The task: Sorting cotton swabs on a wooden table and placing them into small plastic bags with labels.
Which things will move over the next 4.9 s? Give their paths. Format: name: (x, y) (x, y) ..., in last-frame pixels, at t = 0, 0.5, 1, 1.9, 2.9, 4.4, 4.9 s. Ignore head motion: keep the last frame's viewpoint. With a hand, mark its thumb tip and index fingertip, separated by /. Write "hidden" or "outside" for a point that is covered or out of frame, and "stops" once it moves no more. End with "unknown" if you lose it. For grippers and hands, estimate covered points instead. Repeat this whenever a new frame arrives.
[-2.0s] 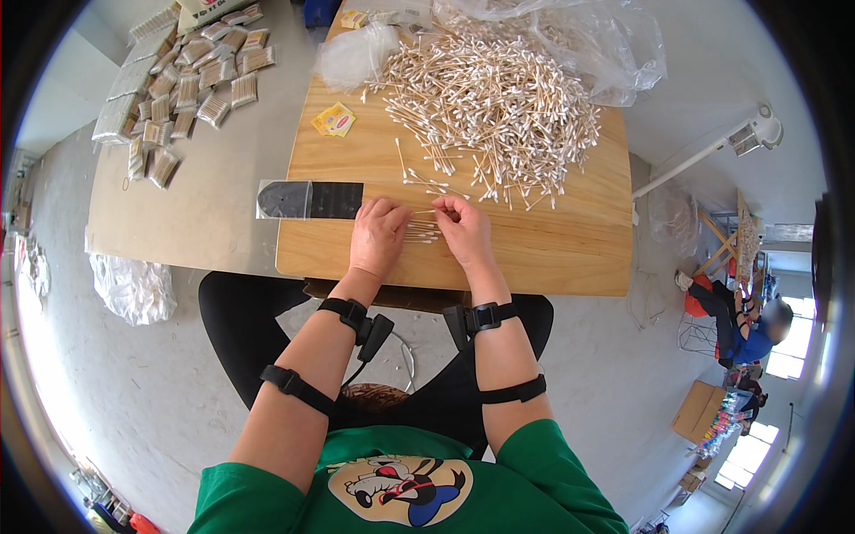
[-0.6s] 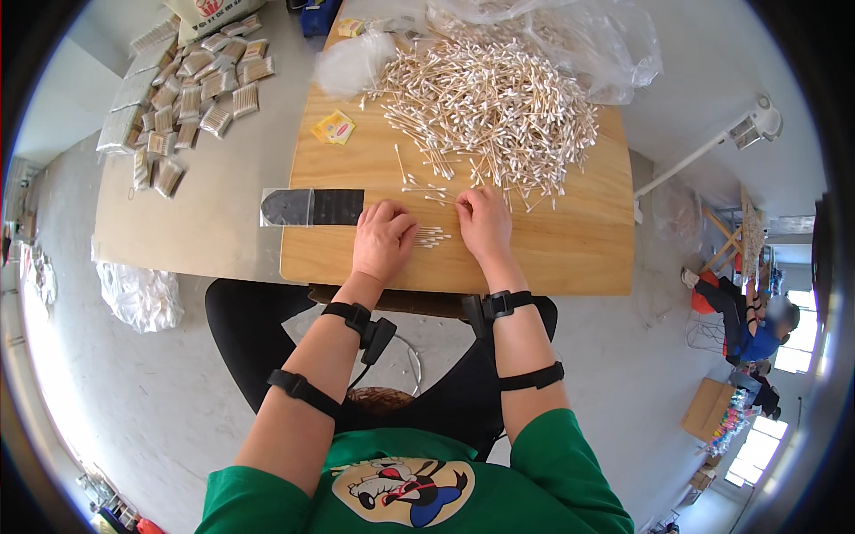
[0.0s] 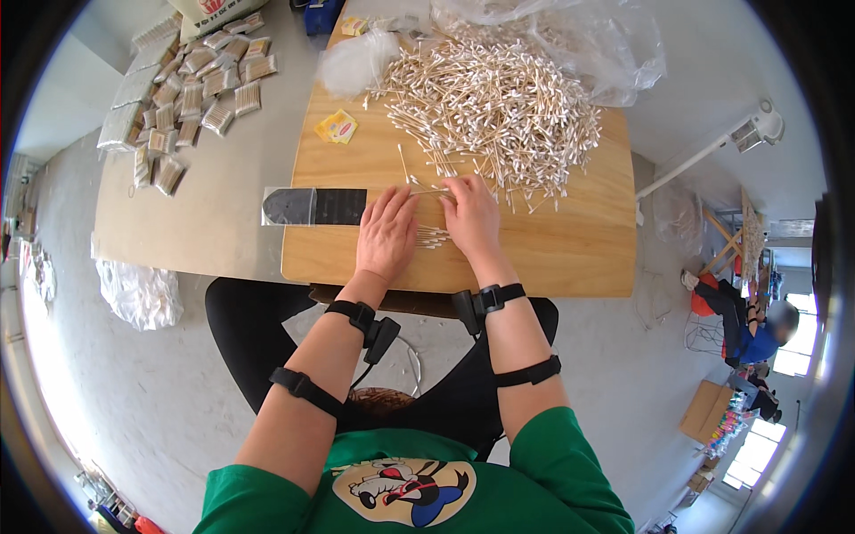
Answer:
few loose cotton swabs: (429, 188) (421, 197) (416, 206) hidden hidden hidden hidden
single cotton swab: (403, 163) (403, 163) (403, 163) (404, 166) (414, 200) hidden hidden
left hand: (413, 220)/(415, 194) (404, 217)/(405, 187) (385, 214)/(386, 185) (377, 207)/(375, 185) (395, 203)/(400, 197) (399, 210)/(411, 200) (430, 246)/(426, 207)
right hand: (447, 193)/(452, 191) (437, 206)/(440, 206) (436, 206)/(438, 204) (424, 180)/(420, 179) (439, 221)/(442, 220) (441, 303)/(438, 298) (450, 257)/(457, 233)

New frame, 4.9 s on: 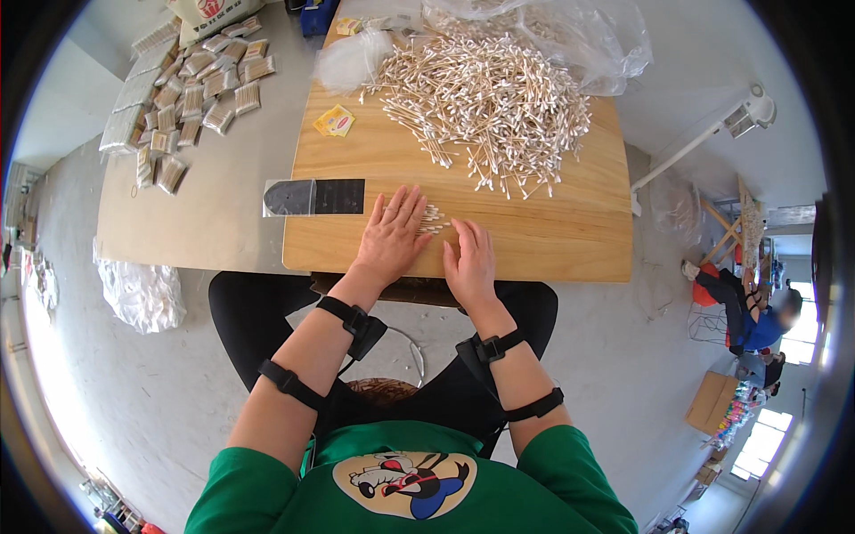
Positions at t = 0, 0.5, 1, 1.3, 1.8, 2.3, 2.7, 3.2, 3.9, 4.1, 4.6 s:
single cotton swab: hidden hidden hidden hidden hidden (443, 186) (438, 181) (415, 188) (420, 187) (420, 187) hidden
single cotton swab: hidden hidden hidden hidden hidden hidden hidden hidden (465, 183) (465, 189) (434, 187)
left hand: (427, 235)/(422, 197) (428, 235)/(421, 195) (430, 227)/(413, 183) (410, 227)/(393, 185) (411, 225)/(401, 190) (411, 226)/(400, 190) (409, 226)/(393, 188) (411, 225)/(390, 185) unknown
right hand: (448, 244)/(454, 221) (445, 240)/(454, 217) (446, 237)/(453, 218) (441, 200)/(443, 199) (436, 198)/(435, 201) (453, 202)/(448, 200) (448, 194)/(447, 193) (427, 198)/(429, 197) (468, 207)/(454, 192) (473, 215)/(464, 202) (448, 191)/(448, 190)

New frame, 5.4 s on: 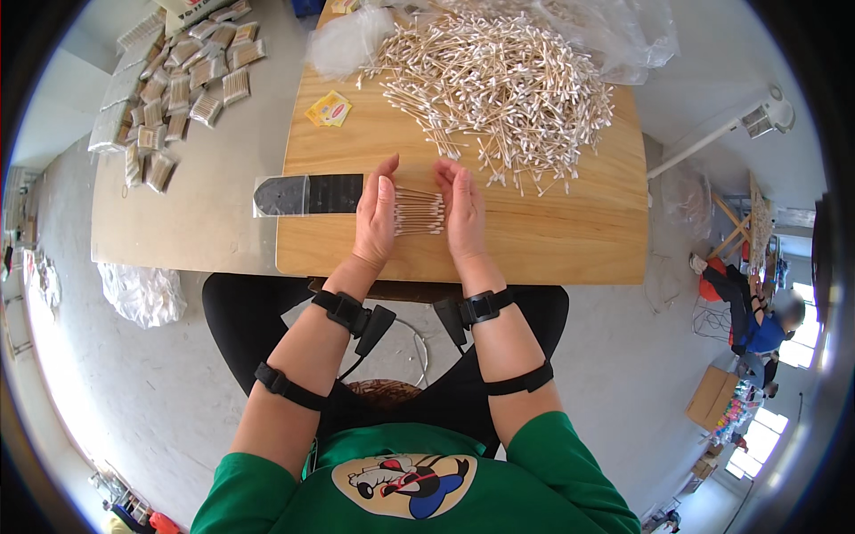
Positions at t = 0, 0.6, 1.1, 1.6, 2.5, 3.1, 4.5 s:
left hand: (383, 174)/(395, 157) (373, 185)/(392, 164) (408, 234)/(387, 177) (407, 238)/(403, 194) (405, 242)/(395, 192) (414, 241)/(397, 190) (416, 239)/(394, 178)
right hand: (462, 169)/(436, 162) (444, 189)/(427, 175) (476, 191)/(453, 174) (443, 221)/(446, 198) (402, 225)/(406, 225) (426, 213)/(426, 213) (430, 220)/(433, 220)

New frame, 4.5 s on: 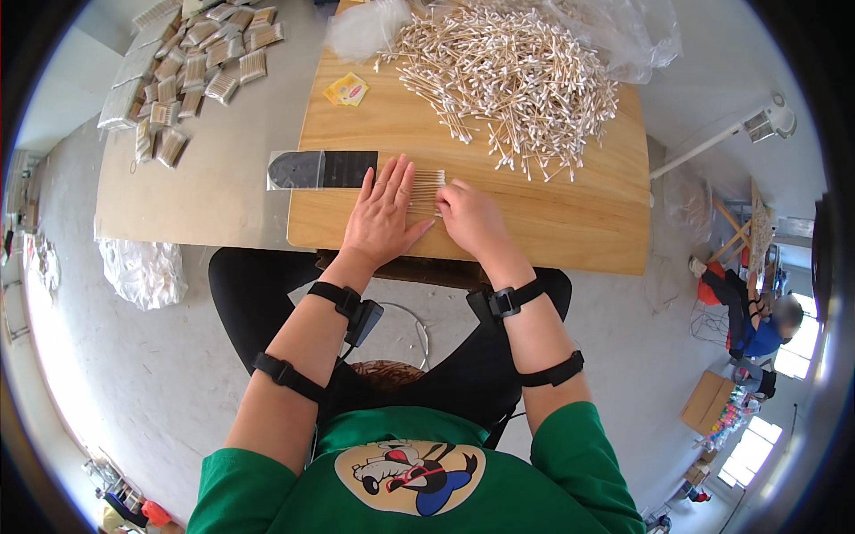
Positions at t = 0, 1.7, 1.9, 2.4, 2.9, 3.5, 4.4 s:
left hand: (426, 221)/(408, 160) (424, 208)/(412, 144) (430, 209)/(424, 156) (433, 212)/(431, 170) (426, 204)/(424, 165) unknown
right hand: (441, 202)/(443, 203) (442, 276)/(441, 271) (456, 227)/(457, 211) (463, 173)/(463, 163) (461, 216)/(449, 211) (461, 214)/(449, 207) (461, 210)/(449, 197)

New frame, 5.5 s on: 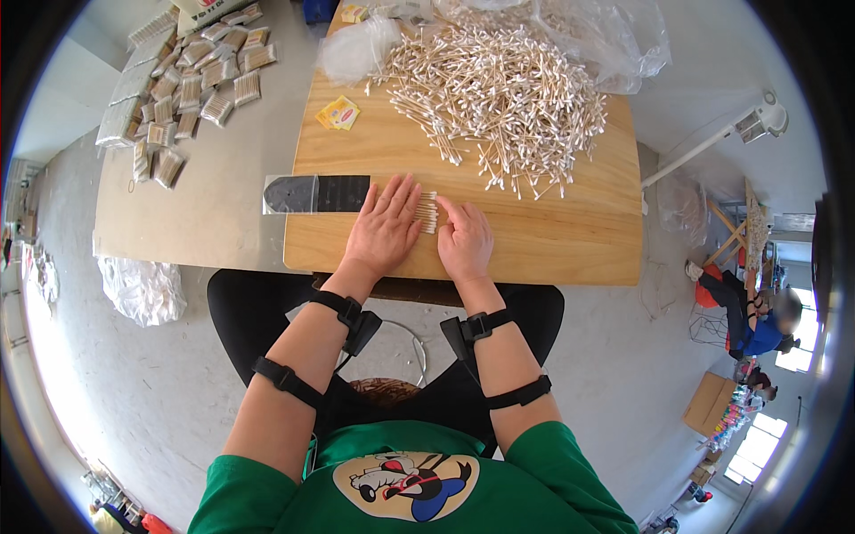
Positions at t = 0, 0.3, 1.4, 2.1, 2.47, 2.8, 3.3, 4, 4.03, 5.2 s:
row of cotton swabs: hidden (418, 212) (412, 197) (410, 195) (394, 198) (361, 193) (338, 193) hidden hidden (316, 195)
right hand: (449, 223)/(439, 206) (443, 228)/(440, 198) (417, 218)/(427, 187) (410, 219)/(422, 185) (397, 215)/(412, 179) (365, 210)/(376, 173) (341, 207)/(347, 170) unknown

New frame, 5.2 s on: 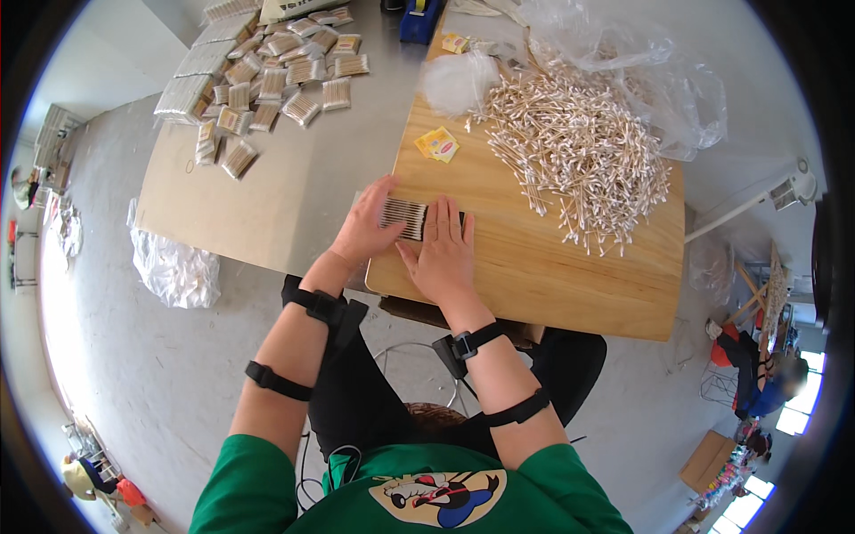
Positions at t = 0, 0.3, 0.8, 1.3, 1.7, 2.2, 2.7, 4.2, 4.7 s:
left hand: (401, 213)/(395, 175) (397, 239)/(408, 194) (391, 208)/(386, 171) (353, 183)/(372, 167) (350, 182)/(371, 168) (342, 181)/(370, 169) (340, 184)/(370, 172) (365, 182)/(384, 166) (379, 188)/(402, 175)
right hand: (402, 241)/(436, 203) (403, 242)/(437, 203) (419, 228)/(446, 194) (401, 242)/(431, 201) (398, 244)/(419, 202) (398, 242)/(421, 201) (399, 241)/(421, 200) (402, 234)/(438, 195) (448, 153)/(470, 148)

